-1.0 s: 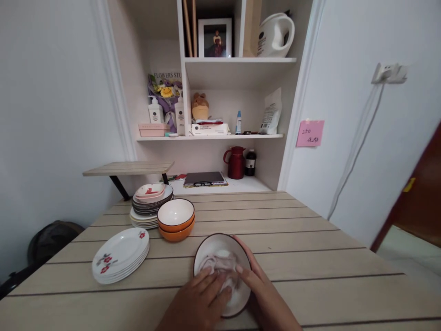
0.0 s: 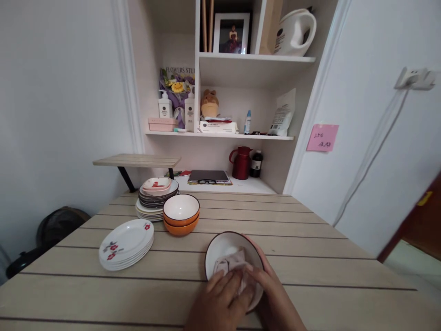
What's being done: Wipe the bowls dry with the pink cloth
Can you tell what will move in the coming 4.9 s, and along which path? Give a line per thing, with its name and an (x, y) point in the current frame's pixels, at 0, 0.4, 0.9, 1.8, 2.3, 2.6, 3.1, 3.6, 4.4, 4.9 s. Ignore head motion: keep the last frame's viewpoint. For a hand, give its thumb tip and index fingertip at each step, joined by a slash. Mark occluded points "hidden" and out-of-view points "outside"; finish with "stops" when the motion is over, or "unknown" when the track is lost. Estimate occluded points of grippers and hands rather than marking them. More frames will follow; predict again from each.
red bowl with white interior: (234, 268) (233, 266) (236, 271) (231, 247) (235, 240) (230, 233) (221, 229) (228, 235) (227, 231) (226, 234)
pink cloth: (234, 268) (230, 266) (234, 272) (233, 249) (227, 236) (226, 234) (220, 232) (225, 235) (228, 234) (225, 241)
left hand: (245, 308)/(251, 288) (233, 297)/(241, 285) (243, 306)/(255, 290) (244, 290)/(246, 259) (235, 279)/(237, 251) (231, 269)/(236, 248) (232, 263)/(234, 244) (231, 265)/(238, 246) (233, 255)/(241, 247) (222, 261)/(230, 242)
right hand: (248, 263)/(244, 238) (247, 264)/(245, 236) (251, 262)/(252, 235) (246, 231)/(235, 224) (244, 225)/(238, 225) (238, 219)/(230, 227) (228, 235)/(229, 218) (237, 231)/(231, 220) (237, 229)/(234, 219) (235, 229)/(233, 215)

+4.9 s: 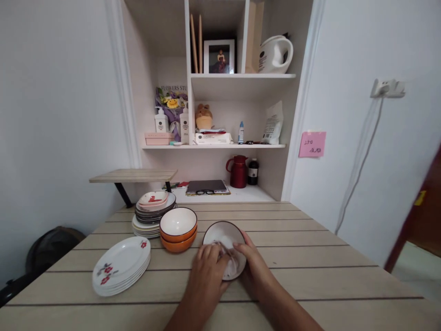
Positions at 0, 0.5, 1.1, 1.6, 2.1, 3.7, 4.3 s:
red bowl with white interior: (225, 248) (223, 249) (230, 246) (231, 244) (228, 247) (227, 235) (227, 235)
pink cloth: (225, 256) (233, 275) (233, 262) (232, 256) (226, 255) (222, 257) (228, 268)
left hand: (223, 279)/(230, 257) (227, 287)/(243, 264) (230, 284)/(241, 263) (222, 272)/(236, 253) (224, 279)/(229, 256) (224, 261)/(223, 250) (228, 265)/(227, 254)
right hand: (233, 243)/(231, 228) (234, 246)/(234, 224) (238, 242)/(237, 227) (240, 241)/(239, 225) (237, 241)/(236, 226) (253, 230)/(256, 221) (239, 250)/(247, 264)

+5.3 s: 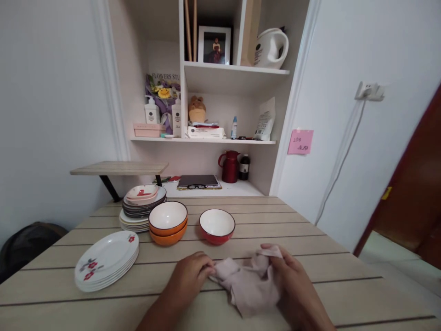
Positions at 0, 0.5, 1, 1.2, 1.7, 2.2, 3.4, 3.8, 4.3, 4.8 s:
pink cloth: (249, 283) (250, 279) (243, 249) (246, 250) (236, 259) (234, 285) (236, 279) (237, 287) (234, 289) (244, 307)
left hand: (210, 270)/(213, 274) (206, 272)/(205, 241) (254, 247)/(249, 231) (235, 277)/(231, 260) (181, 280)/(186, 279) (178, 291)/(194, 273) (182, 295)/(191, 288) (190, 287)/(198, 280) (189, 287)/(194, 298) (184, 292)/(179, 308)
right hand: (268, 249)/(264, 246) (254, 230)/(256, 237) unknown

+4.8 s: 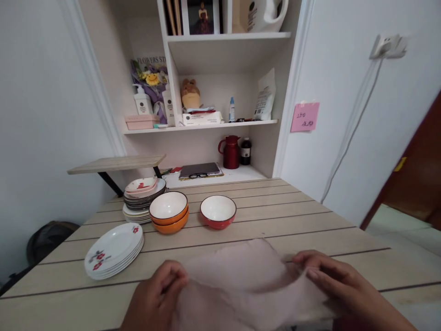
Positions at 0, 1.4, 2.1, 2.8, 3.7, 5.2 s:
pink cloth: (245, 287) (229, 291) (231, 289) (215, 278) (212, 287) (214, 218)
left hand: (185, 277)/(181, 291) (180, 283)/(187, 282) (207, 317)/(208, 296) (234, 326)/(223, 307) unknown
right hand: (307, 269)/(310, 282) (242, 248)/(245, 247) (256, 263)/(254, 264) (217, 312)/(218, 303) outside/(218, 314) (238, 197)/(237, 201)

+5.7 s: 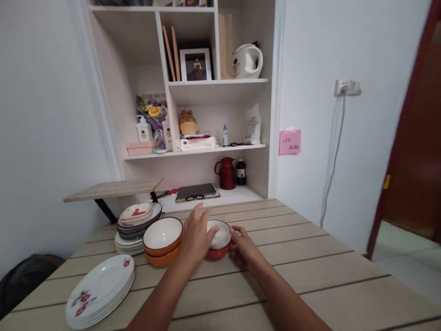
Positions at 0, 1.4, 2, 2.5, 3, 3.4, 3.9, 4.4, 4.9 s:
red bowl with white interior: (217, 239) (205, 240) (210, 250) (210, 243) (206, 248) (212, 245) (212, 245) (209, 250) (212, 250)
pink cloth: (216, 234) (209, 247) (214, 260) (217, 258) (215, 248) (213, 255) (214, 256) (211, 255) (210, 258)
left hand: (214, 231)/(211, 213) (212, 262)/(223, 251) (208, 267)/(212, 259) (213, 267)/(220, 257) (214, 268)/(226, 239) (215, 263)/(220, 257) (207, 263)/(220, 247) (209, 271)/(219, 268) (212, 282)/(216, 264)
right hand: (229, 227)/(230, 229) (210, 245)/(217, 225) (220, 242)/(219, 225) (220, 240)/(218, 230) (223, 231)/(221, 223) (226, 226)/(221, 223) (225, 227)/(221, 226) (222, 231)/(218, 226) (222, 230)/(220, 227)

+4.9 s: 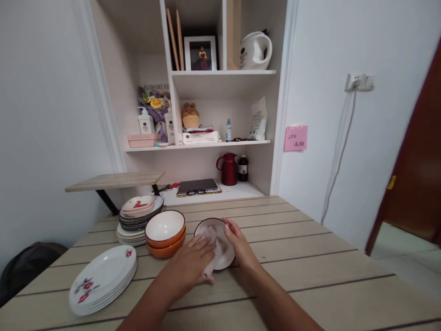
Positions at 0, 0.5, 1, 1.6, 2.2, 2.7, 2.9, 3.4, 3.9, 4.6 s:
red bowl with white interior: (215, 244) (219, 238) (219, 240) (219, 241) (214, 236) (212, 231) (214, 233) (211, 247) (220, 232) (213, 247)
pink cloth: (212, 251) (216, 245) (222, 244) (213, 243) (210, 241) (210, 240) (217, 241) (206, 246) (219, 239) (209, 247)
left hand: (214, 275)/(218, 257) (220, 254)/(223, 249) (226, 259)/(237, 245) (219, 256)/(222, 251) (216, 258)/(223, 251) (215, 257)/(224, 247) (219, 257)/(230, 243) (204, 266)/(210, 261) (227, 254)/(236, 242) (212, 268)/(218, 261)

